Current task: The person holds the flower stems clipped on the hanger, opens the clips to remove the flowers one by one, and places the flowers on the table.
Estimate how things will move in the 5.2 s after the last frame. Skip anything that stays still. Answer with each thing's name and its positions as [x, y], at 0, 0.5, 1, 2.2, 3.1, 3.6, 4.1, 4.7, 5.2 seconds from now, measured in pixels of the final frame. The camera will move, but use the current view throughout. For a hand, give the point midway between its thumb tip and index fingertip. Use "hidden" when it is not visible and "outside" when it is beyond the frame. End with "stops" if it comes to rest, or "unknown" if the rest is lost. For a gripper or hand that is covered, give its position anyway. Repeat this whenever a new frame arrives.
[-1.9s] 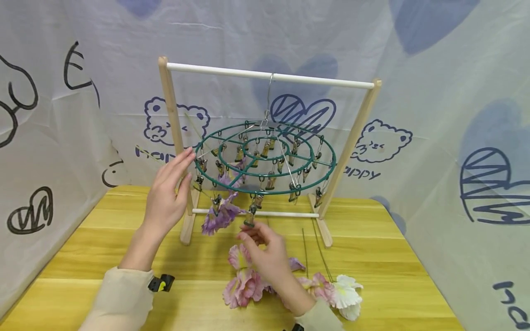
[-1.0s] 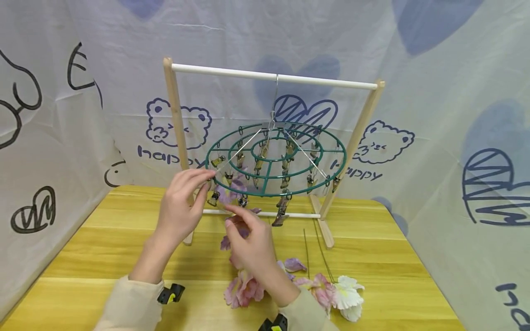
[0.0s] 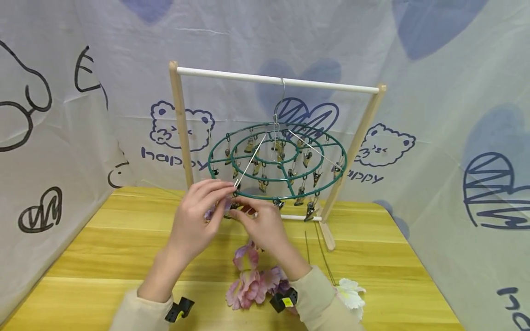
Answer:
purple artificial flower: [248, 250] [253, 247] [248, 247] [247, 253] [243, 254] [241, 253] [229, 256] [207, 263] [195, 271]
left hand: [232, 194] [200, 199] [216, 202] [219, 207] [216, 205] [211, 204] [201, 204] [193, 205] [192, 211]
right hand: [231, 202] [236, 203] [236, 204] [236, 209] [236, 207] [238, 204] [239, 201] [244, 201] [252, 203]

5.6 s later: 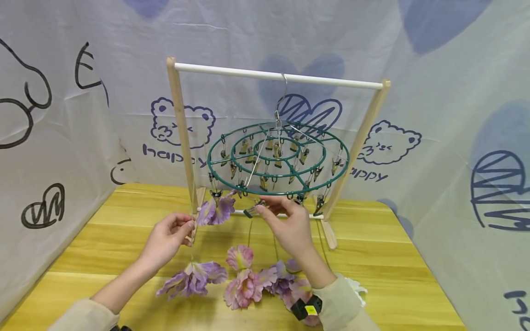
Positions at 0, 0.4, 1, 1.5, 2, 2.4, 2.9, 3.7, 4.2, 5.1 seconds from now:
purple artificial flower: [193, 278] [195, 281] [190, 295] [193, 302] [199, 295] stops
left hand: [195, 219] [196, 225] [202, 240] [211, 251] [214, 248] [214, 244] [194, 213] [207, 165] [215, 174] [232, 188]
right hand: [257, 202] [260, 202] [263, 202] [263, 203] [261, 204] [261, 203] [257, 203] [237, 213] [227, 214] [229, 204]

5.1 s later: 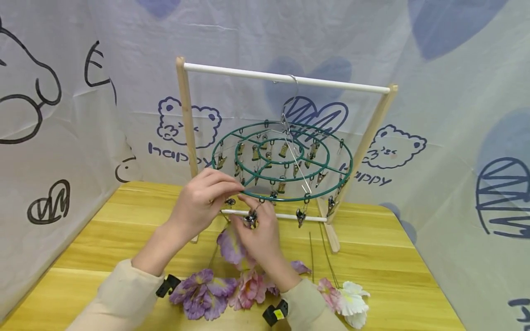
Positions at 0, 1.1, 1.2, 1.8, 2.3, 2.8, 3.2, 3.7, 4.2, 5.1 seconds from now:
purple artificial flower: [233, 244] [243, 247] [243, 246] [241, 246] [238, 246] [237, 246] [237, 246] [237, 247] [236, 248] [224, 245]
left hand: [238, 188] [243, 190] [238, 189] [208, 199] [226, 210] [229, 215] [229, 215] [230, 216] [229, 216] [217, 212]

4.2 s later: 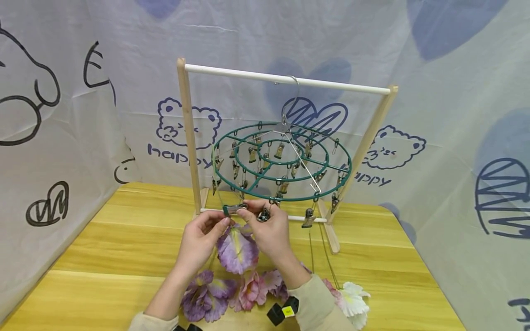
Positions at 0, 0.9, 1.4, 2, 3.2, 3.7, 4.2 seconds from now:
green round clip hanger: [282, 161] [282, 161] [284, 162] [286, 161] stops
purple artificial flower: [237, 249] [225, 246] [203, 240] [184, 244] [161, 271] [162, 278] [167, 283]
left hand: [230, 217] [217, 213] [201, 206] [190, 210] [187, 241] [187, 248] [188, 250]
right hand: [241, 205] [244, 205] [252, 205] [261, 207] [279, 212] [279, 212] [272, 214]

